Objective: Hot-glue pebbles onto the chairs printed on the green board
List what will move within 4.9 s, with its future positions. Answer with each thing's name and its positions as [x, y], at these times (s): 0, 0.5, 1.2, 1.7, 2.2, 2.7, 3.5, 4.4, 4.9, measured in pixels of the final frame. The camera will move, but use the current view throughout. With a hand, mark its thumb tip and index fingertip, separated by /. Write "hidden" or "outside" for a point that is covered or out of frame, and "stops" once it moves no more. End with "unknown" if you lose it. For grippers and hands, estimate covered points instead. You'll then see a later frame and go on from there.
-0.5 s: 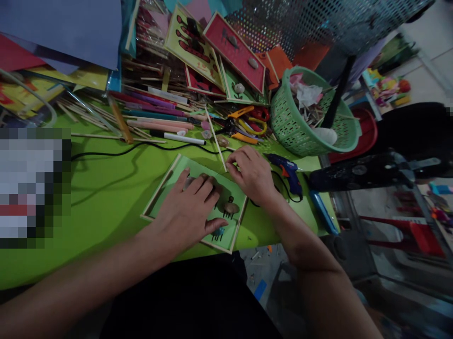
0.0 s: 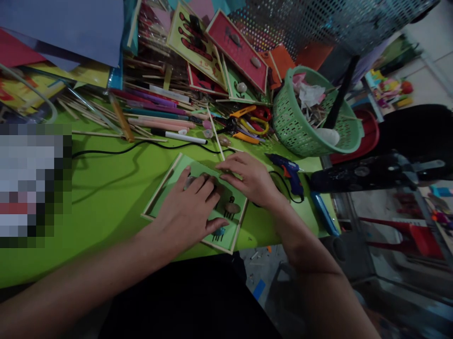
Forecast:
left hand: [224, 216]/[221, 189] [225, 217]/[220, 190] [224, 216]/[219, 190] [224, 216]/[219, 192] [223, 217]/[219, 191] [223, 216]/[219, 192] [224, 224]/[215, 200] [223, 215]/[220, 190] [222, 215]/[219, 191]
right hand: [222, 173]/[216, 168] [221, 168]/[220, 169] [216, 170]/[216, 173] [216, 170]/[216, 172] [216, 168]/[216, 170] [218, 165]/[216, 168] [217, 172]/[219, 173] [216, 168]/[217, 170] [217, 167]/[216, 169]

